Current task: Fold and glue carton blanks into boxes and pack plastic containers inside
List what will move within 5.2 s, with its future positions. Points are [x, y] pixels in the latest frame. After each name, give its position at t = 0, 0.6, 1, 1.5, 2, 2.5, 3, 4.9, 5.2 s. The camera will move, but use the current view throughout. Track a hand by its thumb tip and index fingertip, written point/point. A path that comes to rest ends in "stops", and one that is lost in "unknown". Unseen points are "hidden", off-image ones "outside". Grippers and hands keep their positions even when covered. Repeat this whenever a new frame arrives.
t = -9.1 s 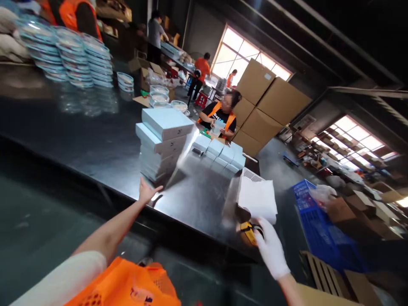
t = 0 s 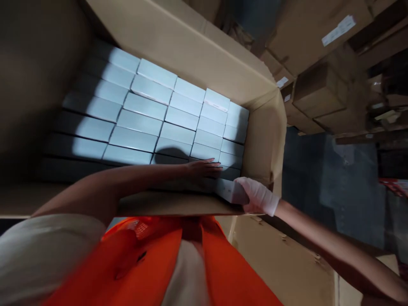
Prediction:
light blue box: [231, 190] [230, 187] [229, 188] [229, 193] [229, 194] [224, 189] [223, 186] hidden hidden
left hand: [209, 184]/[220, 178] [203, 187]/[216, 180] [201, 184]/[212, 181] [206, 189]/[208, 183] stops
right hand: [242, 203]/[233, 183] [239, 200]/[230, 180] [241, 200]/[228, 178] [234, 198]/[229, 178] [241, 195]/[237, 181] [232, 199]/[227, 180] [228, 191]/[228, 178] [212, 111]/[216, 104] [217, 105]/[218, 103]

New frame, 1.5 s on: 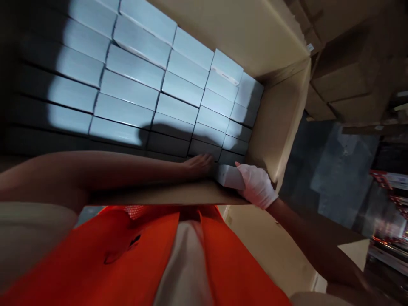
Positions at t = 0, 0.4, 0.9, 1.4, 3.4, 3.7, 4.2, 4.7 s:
light blue box: [231, 177] [231, 177] [225, 173] [225, 169] hidden hidden hidden hidden
right hand: [237, 185]/[234, 164] [244, 182]/[242, 168] [234, 185]/[231, 165] [230, 176]/[232, 163] [222, 84]/[226, 73] [228, 75]/[229, 72] unknown

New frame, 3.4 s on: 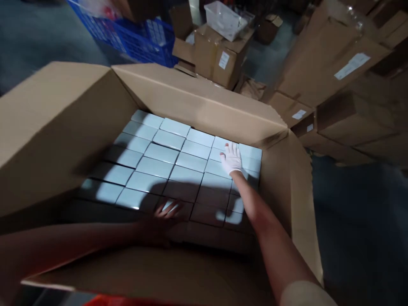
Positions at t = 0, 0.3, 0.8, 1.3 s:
left hand: [168, 244]/[185, 220] [177, 227]/[192, 208] outside outside

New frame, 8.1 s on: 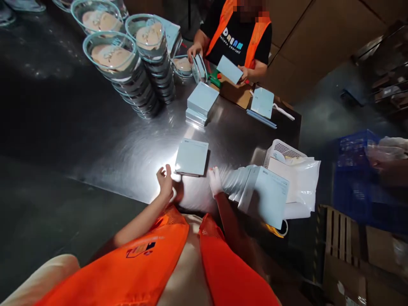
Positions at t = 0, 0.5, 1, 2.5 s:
short stack of light blue boxes: [192, 158] [188, 153] [287, 196] [178, 178]
tall stack of light blue boxes: [258, 194] [258, 194] [258, 194] [225, 197]

